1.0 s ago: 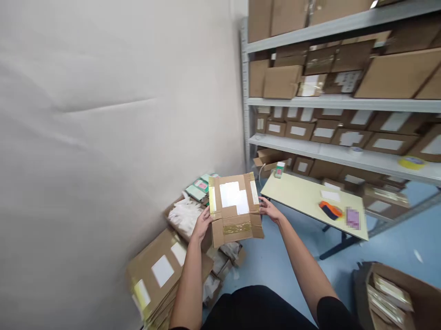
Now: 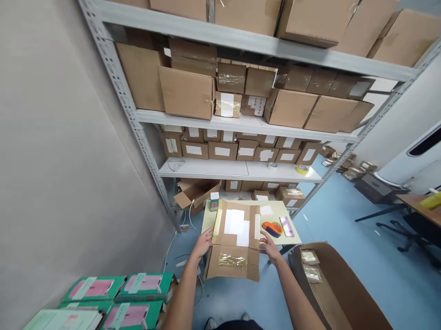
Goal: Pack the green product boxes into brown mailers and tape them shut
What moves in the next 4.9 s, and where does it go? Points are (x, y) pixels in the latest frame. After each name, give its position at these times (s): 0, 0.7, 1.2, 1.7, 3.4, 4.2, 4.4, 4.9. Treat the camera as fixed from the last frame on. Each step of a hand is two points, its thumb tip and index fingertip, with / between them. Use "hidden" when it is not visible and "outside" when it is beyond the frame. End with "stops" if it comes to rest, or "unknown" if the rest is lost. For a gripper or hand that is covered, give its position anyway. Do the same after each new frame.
brown cardboard mailer box: (236, 238) (244, 212) (244, 205) (251, 207) (245, 208) stops
left hand: (215, 244)/(216, 227) (233, 214)/(230, 205) (245, 203)/(234, 200) unknown
right hand: (260, 245)/(258, 232) (260, 219)/(259, 213) (253, 226)/(251, 215) (265, 218)/(260, 214) (262, 206)/(259, 204) (256, 215)/(255, 209) (256, 210)/(255, 209) (258, 211)/(261, 210)

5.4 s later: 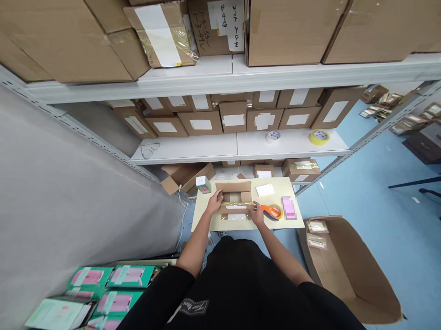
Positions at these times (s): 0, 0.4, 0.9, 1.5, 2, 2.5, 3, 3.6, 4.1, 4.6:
orange and blue tape dispenser: (272, 212) (272, 212) (272, 212) (272, 212) (269, 208) (267, 208) (240, 194) (238, 198) (236, 196) (235, 195)
left hand: (222, 197)/(223, 190) (225, 199)/(228, 197) (223, 194)/(220, 181) (226, 194)/(222, 189) (225, 193)/(221, 191) (225, 194)/(221, 192) (227, 194)/(222, 191) (229, 194)/(231, 193) (225, 185)/(224, 187) (215, 190)/(216, 193)
right hand: (248, 207)/(252, 202) (248, 205)/(251, 203) (249, 204)/(251, 207) (249, 204)/(251, 206) (271, 214)/(271, 207) (265, 214)/(270, 210) (239, 201)/(243, 194) (237, 203)/(239, 197) (236, 200)/(240, 199) (236, 198)/(242, 197)

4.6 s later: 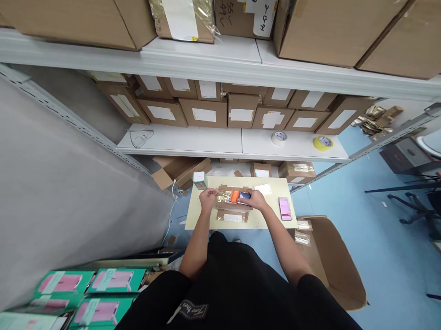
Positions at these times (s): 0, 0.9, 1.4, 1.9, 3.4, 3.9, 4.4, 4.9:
brown cardboard mailer box: (232, 205) (232, 205) (232, 205) (234, 204) (236, 199) (237, 193) (237, 197) (239, 197)
orange and blue tape dispenser: (240, 197) (241, 197) (240, 197) (242, 196) (269, 217) stops
left hand: (216, 189)/(217, 192) (214, 195)/(212, 198) (216, 192)/(215, 196) (225, 194)/(218, 190) (225, 191)/(222, 191) (214, 190)/(216, 186) unknown

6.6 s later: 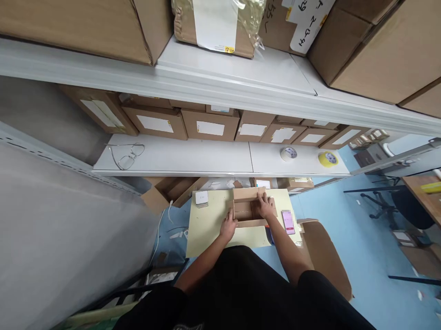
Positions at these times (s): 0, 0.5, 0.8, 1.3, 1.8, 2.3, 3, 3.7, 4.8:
brown cardboard mailer box: (249, 208) (249, 211) (249, 219) (235, 268) outside outside outside outside (249, 246)
bunch of white padding strips: hidden hidden hidden hidden hidden hidden outside hidden (276, 277)
right hand: (260, 208)/(258, 194) (258, 208)/(257, 197) (256, 215)/(254, 202) (232, 256)/(225, 241) outside outside outside outside (266, 248)/(261, 232)

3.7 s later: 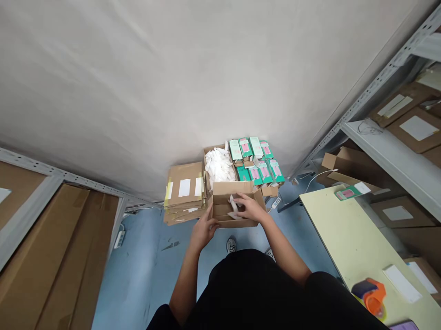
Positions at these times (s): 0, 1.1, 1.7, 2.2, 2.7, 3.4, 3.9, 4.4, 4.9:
brown cardboard mailer box: (232, 206) (377, 226) (375, 223) (373, 223) (373, 223) (373, 223) (375, 223) (379, 225) (353, 229)
green product box: (352, 192) (352, 192) (352, 192) (342, 182) (366, 183) (362, 228) (357, 227) (359, 227) (331, 230)
bunch of white padding strips: (234, 208) (426, 235) (432, 204) (437, 180) (437, 180) hidden hidden hidden hidden
left hand: (217, 224)/(218, 226) (338, 218)/(340, 219) (348, 201)/(353, 196) (347, 180)/(354, 174) (362, 173)/(369, 165) (357, 212)/(366, 208) (339, 218)/(351, 215) (346, 217)/(345, 216) (320, 232)/(322, 234)
right hand: (236, 213)/(232, 200) (396, 244)/(405, 236) (374, 206)/(383, 202) (345, 183)/(352, 177) unknown

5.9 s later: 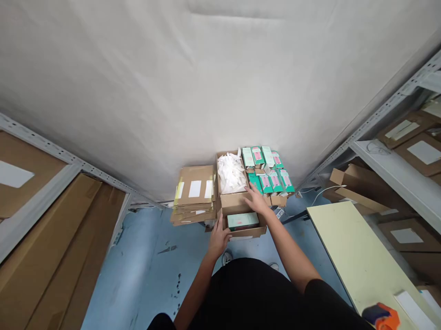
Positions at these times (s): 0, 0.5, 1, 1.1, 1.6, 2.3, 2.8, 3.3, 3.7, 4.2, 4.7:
brown cardboard mailer box: (243, 216) (226, 211) (228, 209) (230, 208) (250, 205) (361, 234) (390, 244) (382, 235) (375, 242) (380, 239) (375, 243)
green product box: (243, 220) (229, 213) (228, 212) (229, 211) (249, 209) (353, 237) (382, 245) (378, 236) (372, 243) stops
bunch of white padding strips: hidden (234, 179) (234, 176) (233, 178) (247, 203) (354, 232) (386, 245) (380, 236) (374, 243) (374, 239) hidden
left hand: (229, 235)/(230, 236) (217, 228)/(219, 229) (216, 225)/(217, 227) (217, 224)/(218, 226) (238, 221)/(239, 223) (325, 234)/(326, 235) (352, 236)/(353, 237) unknown
right hand: (243, 198)/(242, 187) (230, 186)/(234, 175) (237, 179)/(234, 176) (238, 183)/(233, 179) (255, 214)/(255, 201) (381, 251)/(393, 241) (403, 270)/(432, 269) (392, 266)/(425, 272) (382, 268)/(410, 274) (381, 254)/(385, 257) (378, 265)/(389, 277)

